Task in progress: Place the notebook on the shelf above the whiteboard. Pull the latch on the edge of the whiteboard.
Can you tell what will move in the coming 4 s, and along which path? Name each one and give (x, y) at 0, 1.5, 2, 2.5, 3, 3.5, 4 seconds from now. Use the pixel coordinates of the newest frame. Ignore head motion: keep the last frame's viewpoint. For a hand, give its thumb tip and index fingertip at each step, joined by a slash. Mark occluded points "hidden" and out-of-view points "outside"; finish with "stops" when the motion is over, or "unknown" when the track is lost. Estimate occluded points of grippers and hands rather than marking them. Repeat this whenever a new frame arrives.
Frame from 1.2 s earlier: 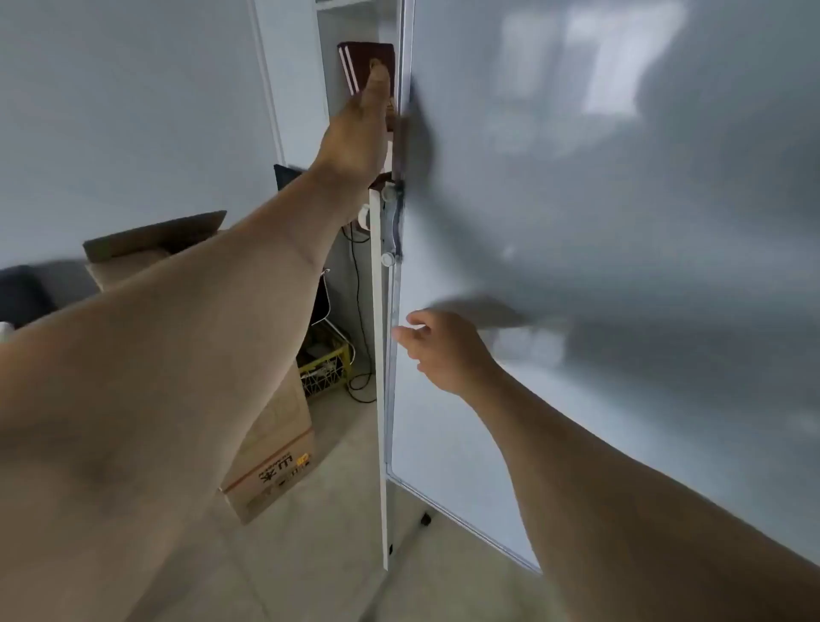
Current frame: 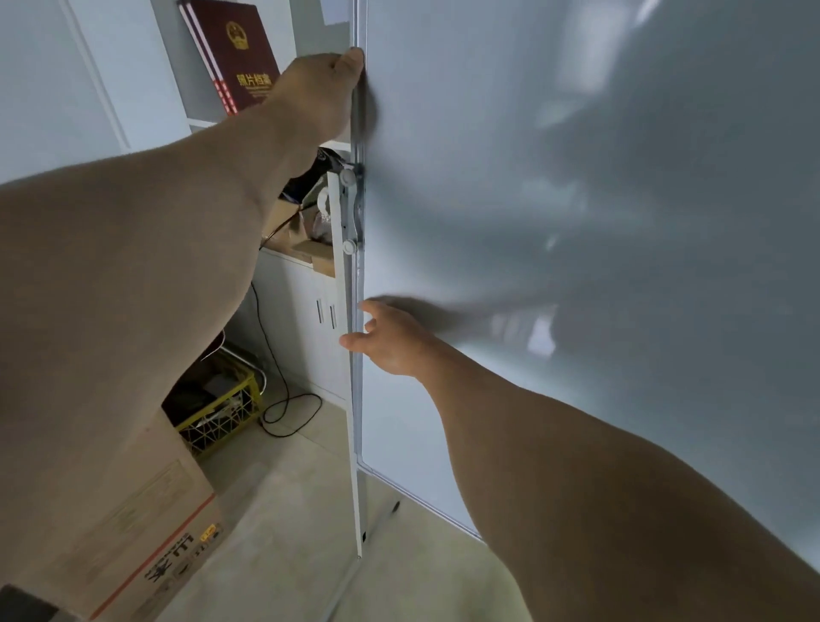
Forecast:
whiteboard on wheeled stand: (615, 269) (744, 277) (744, 277) outside outside outside outside
left hand: (353, 48)/(355, 96) outside unknown
right hand: (341, 335)/(363, 299) outside unknown

